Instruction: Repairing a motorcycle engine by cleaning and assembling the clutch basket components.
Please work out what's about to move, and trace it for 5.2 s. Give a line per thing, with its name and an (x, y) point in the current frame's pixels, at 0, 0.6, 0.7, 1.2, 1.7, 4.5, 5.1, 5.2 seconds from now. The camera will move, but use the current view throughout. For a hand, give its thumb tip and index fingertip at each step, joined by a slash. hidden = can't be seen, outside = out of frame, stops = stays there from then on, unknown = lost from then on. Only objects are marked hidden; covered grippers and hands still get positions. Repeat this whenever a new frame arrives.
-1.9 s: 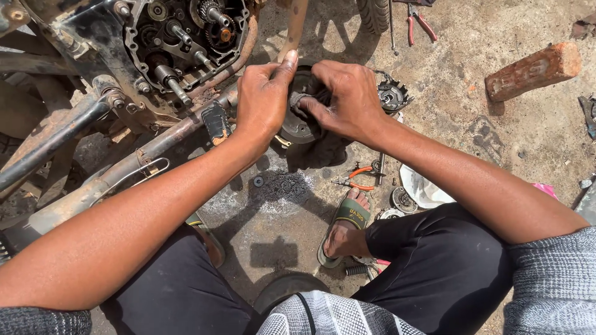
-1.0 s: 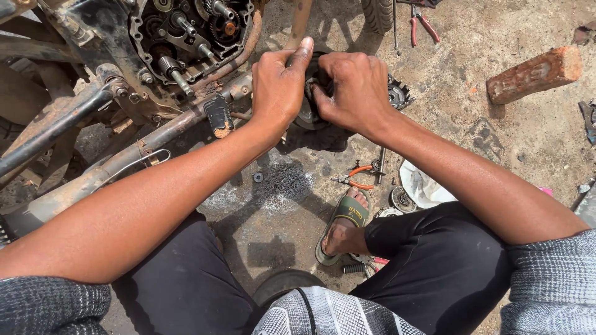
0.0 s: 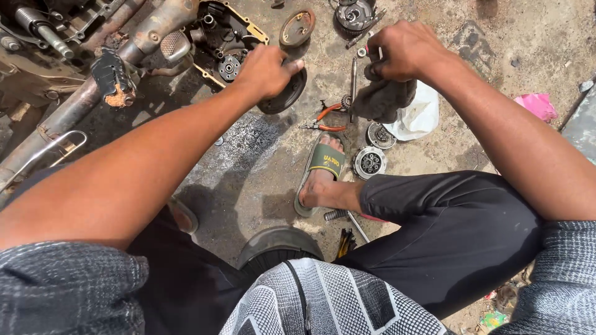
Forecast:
round metal rotor housing: (284, 87) (291, 112) (291, 112) (298, 107) (284, 108) stops
dirty grey rag: (383, 98) (342, 112) (339, 110) (334, 104) (297, 137) (259, 169) stops
left hand: (302, 64)/(291, 59) (273, 99)/(279, 100) (274, 100)/(278, 101) (293, 99)/(293, 90) (283, 132)/(285, 122) (289, 160)/(289, 156) stops
right hand: (379, 69)/(377, 56) (357, 104)/(353, 96) (356, 107)/(349, 98) (345, 84)/(331, 76) (388, 70)/(377, 53) unknown

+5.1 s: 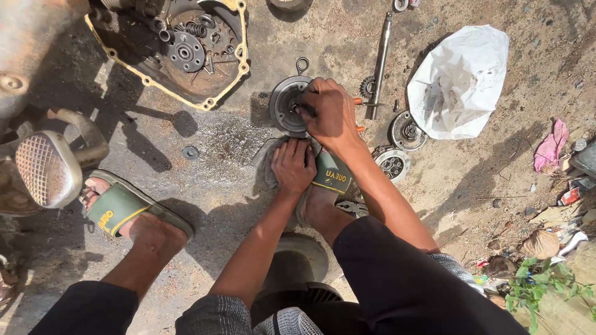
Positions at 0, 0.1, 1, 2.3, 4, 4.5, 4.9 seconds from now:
dirty grey rag: (268, 163) (268, 162) (268, 161) (269, 165) (285, 160) outside outside
slotted clutch basket with gear ring: hidden hidden hidden hidden hidden (417, 54) (333, 140)
left hand: (308, 147)/(306, 142) (307, 147)/(306, 142) (307, 146)/(306, 141) (308, 145)/(307, 141) (330, 149)/(328, 141) (341, 182)/(246, 119) (297, 242)/(301, 225)

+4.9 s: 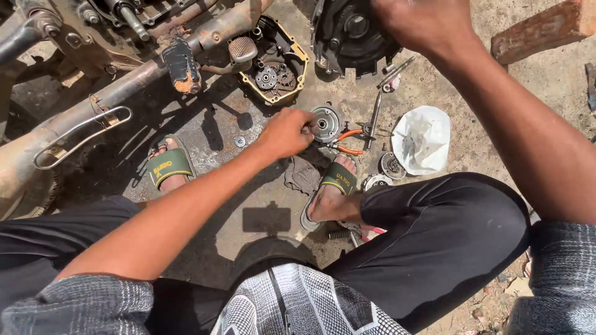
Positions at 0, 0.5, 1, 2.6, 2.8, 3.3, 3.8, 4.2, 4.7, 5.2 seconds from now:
dirty grey rag: (303, 174) (303, 174) (303, 174) (329, 40) (312, 35) (298, 53) (287, 14) (291, 34) (285, 50) (279, 46)
slotted clutch basket with gear ring: (342, 50) (282, 62) (242, 59) hidden (196, 36) (214, 26) (243, 35) (257, 29) (251, 20) (246, 11)
left hand: (312, 132)/(315, 123) outside/(282, 7) (205, 9)/(233, 18) unknown

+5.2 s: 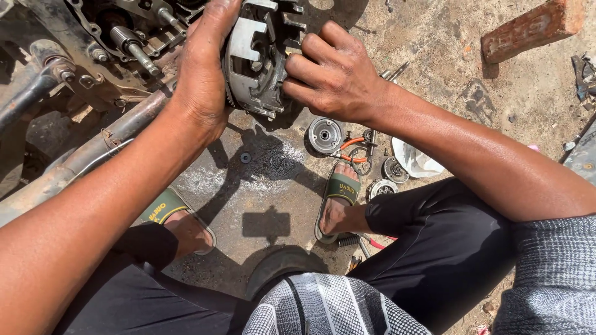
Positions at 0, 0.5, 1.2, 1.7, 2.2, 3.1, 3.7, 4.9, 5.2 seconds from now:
dirty grey rag: (283, 86) (264, 88) (261, 101) (268, 98) (266, 98) (257, 124) (257, 109) (258, 105) (261, 113)
slotted clutch basket with gear ring: (262, 58) (225, 34) (234, 40) (238, 36) (239, 37) (246, 42) (252, 41) (243, 44) (241, 41)
left hand: outside/(259, 9) outside outside outside outside outside outside outside outside
right hand: (297, 81)/(298, 79) (281, 98)/(243, 57) (279, 102)/(253, 80) (290, 100)/(265, 76) (281, 99)/(262, 79) (267, 122)/(240, 81) (259, 115)/(247, 79) (275, 111)/(244, 87) (275, 113)/(244, 92)

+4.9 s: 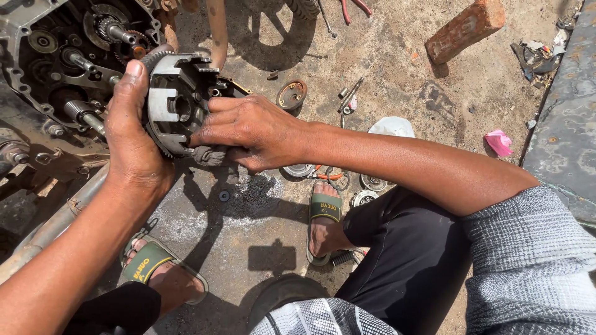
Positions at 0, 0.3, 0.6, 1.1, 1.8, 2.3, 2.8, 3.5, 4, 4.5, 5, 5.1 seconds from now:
dirty grey rag: (210, 154) (214, 161) (226, 159) (244, 91) (191, 103) (200, 108) (222, 100) (217, 103) (220, 91) (210, 94) (220, 96) (216, 90)
slotted clutch basket with gear ring: (182, 104) (179, 102) (184, 95) (189, 94) (183, 94) (189, 90) (202, 95) (195, 101) (200, 94) (198, 88) (198, 89) (194, 84)
left hand: (129, 66)/(171, 63) (127, 64)/(173, 64) (117, 58)/(169, 45) (111, 48)/(179, 42) (130, 52)/(170, 26) (133, 50)/(173, 29) (147, 48)/(177, 25) (144, 56)/(175, 38) (153, 53)/(173, 28) (140, 45)/(175, 28) (145, 45)/(175, 21) (138, 42)/(172, 14)
right hand: (230, 155)/(191, 142) (229, 158)/(192, 147) (239, 149)/(191, 133) (268, 75)/(245, 57) (242, 128)/(215, 125) (200, 112)/(187, 82) (212, 89)/(192, 49) (211, 97)/(192, 67) (212, 75)/(218, 61) (220, 116)/(211, 101) (217, 112)/(195, 81) (227, 115)/(204, 96)

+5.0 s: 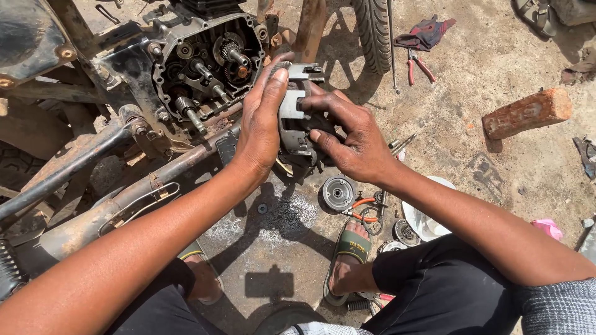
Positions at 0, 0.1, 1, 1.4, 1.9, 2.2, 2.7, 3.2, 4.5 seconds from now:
dirty grey rag: (319, 121) (316, 115) (318, 117) (315, 129) (321, 114) (318, 130) (312, 156) (313, 171) (318, 168)
slotted clutch basket with gear ring: (300, 112) (300, 107) (309, 109) (305, 113) (309, 114) (304, 112) (305, 119) (307, 125) (319, 119)
left hand: (279, 71)/(296, 55) (277, 69)/(298, 51) (290, 74)/(298, 44) (291, 80)/(309, 60) (291, 79)/(301, 51) (289, 80)/(301, 51) (280, 78)/(315, 65) (280, 73)/(329, 75) (291, 79)/(337, 65)
right hand: (311, 134)/(304, 106) (316, 137)/(306, 118) (309, 116)/(316, 71) (309, 150)/(307, 102) (304, 120)/(313, 76) (308, 142)/(305, 89) (319, 173)/(282, 133) (322, 186)/(296, 162) (303, 163)/(296, 142)

